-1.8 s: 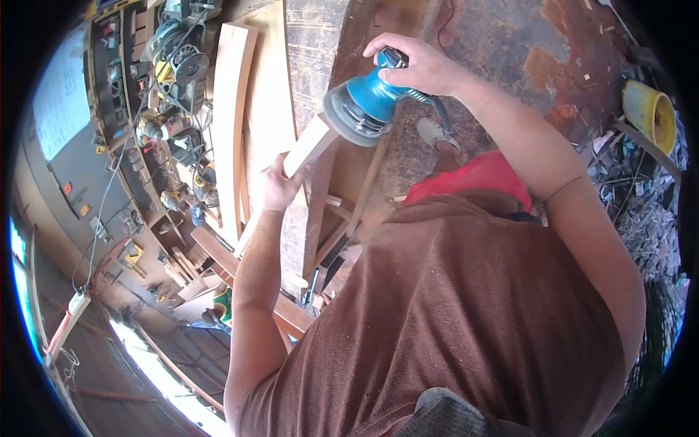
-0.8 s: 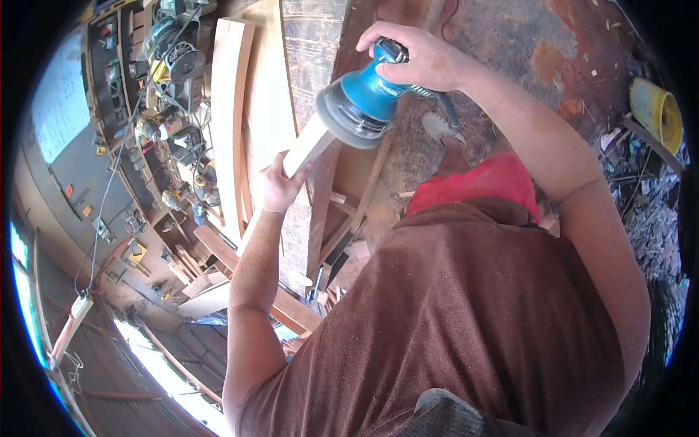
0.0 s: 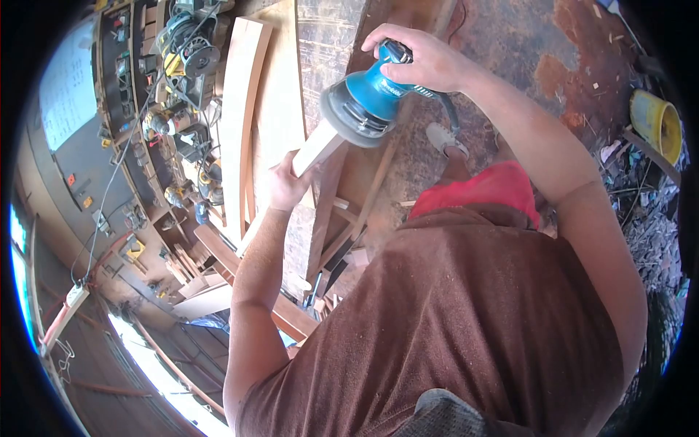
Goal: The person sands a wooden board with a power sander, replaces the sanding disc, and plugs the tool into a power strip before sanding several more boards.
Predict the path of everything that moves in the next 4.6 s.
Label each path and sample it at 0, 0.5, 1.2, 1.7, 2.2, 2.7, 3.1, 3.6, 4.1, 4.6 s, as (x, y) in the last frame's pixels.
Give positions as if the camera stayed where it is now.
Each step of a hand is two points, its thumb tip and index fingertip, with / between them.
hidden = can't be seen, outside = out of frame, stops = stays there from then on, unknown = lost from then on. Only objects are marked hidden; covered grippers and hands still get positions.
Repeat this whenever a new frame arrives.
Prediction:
blue orbital sander: (367, 99) (371, 101) (411, 90) (391, 96) (387, 108) (385, 98) (393, 96) (388, 98) (387, 97) (371, 102)
right hand: (387, 69)/(368, 46) (391, 72)/(371, 48) (425, 69)/(416, 51) (405, 73)/(394, 54) (411, 85)/(393, 64) (407, 79)/(389, 56) (411, 77)/(397, 57) (409, 74)/(395, 53) (405, 74)/(388, 55) (394, 79)/(374, 54)

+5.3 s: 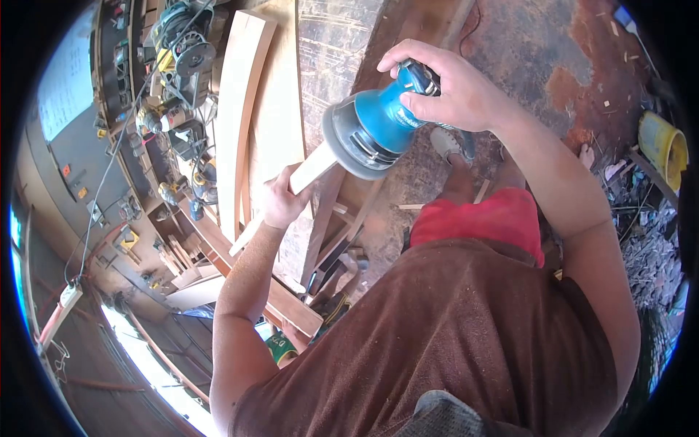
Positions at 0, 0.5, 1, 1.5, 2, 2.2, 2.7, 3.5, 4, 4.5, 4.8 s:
blue orbital sander: (378, 123) (376, 121) (398, 110) (382, 96) (386, 106) (386, 105) (393, 105) (421, 106) (411, 112) (399, 106) (401, 106)
curved pale wooden board: (304, 175) (303, 176) (267, 212) (267, 213) (268, 213) (267, 213) (266, 215) (302, 172) stops
left hand: (315, 177)/(303, 163) (313, 178)/(303, 164) (306, 183)/(296, 170) (301, 183)/(293, 176) (305, 184)/(296, 170) (305, 184)/(296, 169) (304, 185)/(295, 171) (312, 177)/(300, 163) stops
right hand: (409, 98)/(387, 65) (401, 90)/(383, 61) (406, 79)/(393, 59) (385, 65)/(369, 45) (388, 72)/(372, 51) (389, 71)/(374, 49) (398, 71)/(385, 51) (429, 82)/(425, 67) (436, 83)/(427, 62) (416, 76)/(407, 61) (418, 79)/(411, 61)

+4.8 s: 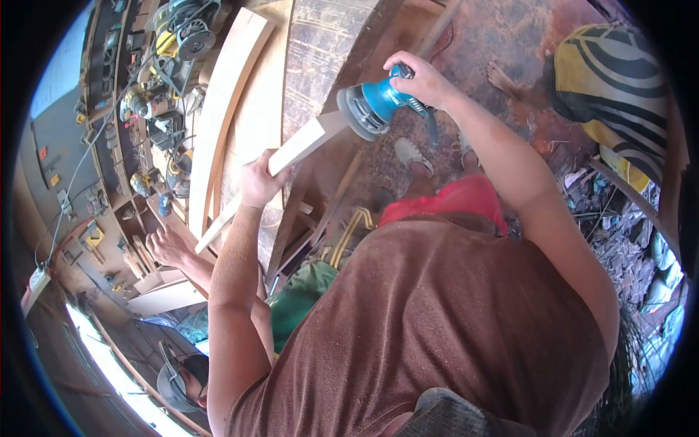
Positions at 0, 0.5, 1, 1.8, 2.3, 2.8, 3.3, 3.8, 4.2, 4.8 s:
blue orbital sander: (375, 103) (371, 106) (423, 106) (415, 35) outside outside outside outside outside outside
curved pale wooden board: (280, 161) (279, 160) (285, 155) (266, 135) (224, 142) (165, 150) (151, 168) (125, 186) (124, 204) (127, 219)
left hand: (290, 161)/(280, 149) (291, 161)/(281, 150) (302, 160)/(285, 144) (295, 132)/(263, 120) (250, 130)/(222, 125) (195, 134)/(175, 139) (189, 138)/(158, 161) (155, 158)/(124, 191) (146, 172)/(119, 207) (144, 188)/(119, 225)
right hand: (391, 80)/(387, 66) (392, 84)/(386, 68) (437, 91)/(441, 67) (434, 16)/outside outside outside outside outside outside outside

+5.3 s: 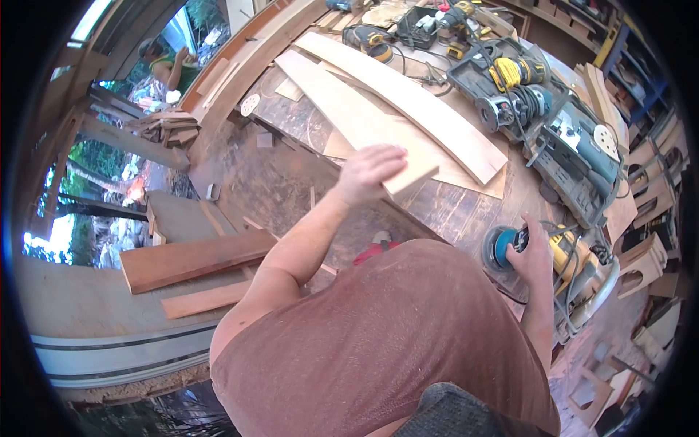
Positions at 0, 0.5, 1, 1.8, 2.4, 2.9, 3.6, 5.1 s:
blue orbital sander: (505, 247) (509, 239) (509, 231) (521, 245) (525, 283) (499, 230) (445, 162) (445, 162)
curved pale wooden board: (352, 118) (360, 126) (373, 131) (395, 147) (389, 140) (346, 115) (325, 94) (325, 94)
yellow and black orbital sander: (369, 43) (369, 43) (369, 43) (369, 43) (369, 43) (369, 43) (377, 39) (287, 69)
left hand: (405, 172)/(403, 160) (428, 215)/(445, 205) (427, 198)/(434, 178) (360, 127)/(368, 112) (358, 141)/(379, 113) (355, 129)/(372, 104) (359, 31)/(371, 15) (258, 52)/(274, 44)
right hand: (513, 245)/(525, 213) (514, 238)/(526, 209) (514, 229)/(527, 205) (537, 253)/(556, 267) (531, 313)/(545, 307) (513, 221)/(536, 209) (363, 144)/(383, 128) (412, 44)/(411, 37)

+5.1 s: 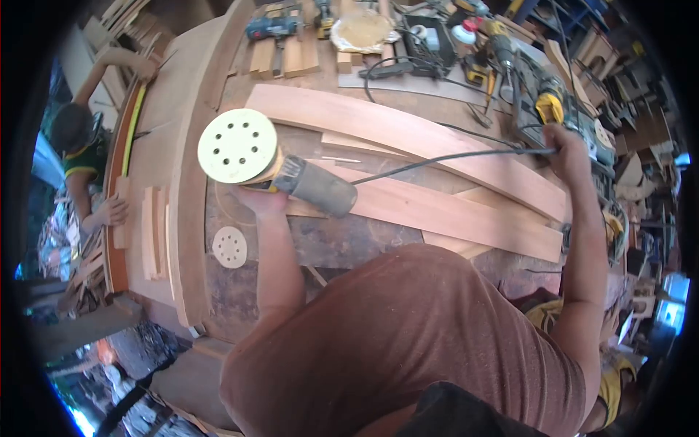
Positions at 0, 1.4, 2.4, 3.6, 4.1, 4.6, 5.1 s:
yellow and black orbital sander: (271, 169) (362, 150) (357, 171) (357, 179) (419, 140) (413, 191) (427, 205)
pale round sanding disc: (237, 145) (373, 120) (452, 94) stops
pale round sanding disc: (229, 247) (229, 247) (229, 247) (222, 244) (349, 176) (391, 173) (407, 196)
left hand: (224, 169)/(242, 139) (327, 142)/(343, 125) (327, 177)/(334, 168) (231, 243)/(210, 237) (362, 207)/(354, 134) (387, 182)/(368, 150) (404, 203)/(386, 167)
right hand: (548, 137)/(547, 127) (399, 162)/(407, 111) (402, 135)/(416, 97) (358, 186)/(337, 141) (451, 137)/(433, 118) (417, 173)/(412, 181) (418, 163)/(420, 160)

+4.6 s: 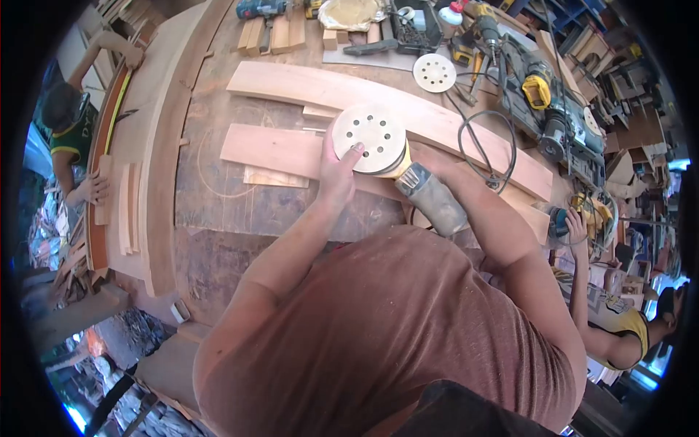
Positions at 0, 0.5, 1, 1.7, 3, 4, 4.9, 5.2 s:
yellow and black orbital sander: (393, 162) (402, 174) (401, 178) (400, 176) (399, 177) (401, 184) (303, 151) (324, 149)
pale round sanding disc: (368, 138) (374, 160) (379, 160) (377, 154) (377, 157) (399, 166) hidden hidden
left hand: (363, 145)/(345, 115) (380, 167)/(363, 132) (364, 183)/(363, 128) (372, 169)/(364, 130) (371, 170)/(362, 131) (381, 163)/(371, 136) (278, 162)/(289, 143) (299, 166)/(307, 146)
right hand: (395, 139)/(391, 150) (394, 124)/(397, 122) (417, 140)/(418, 144) (416, 144)/(421, 144) (419, 147)/(420, 150) (415, 160)/(417, 159) (612, 139)/(607, 128) (576, 153)/(569, 134)

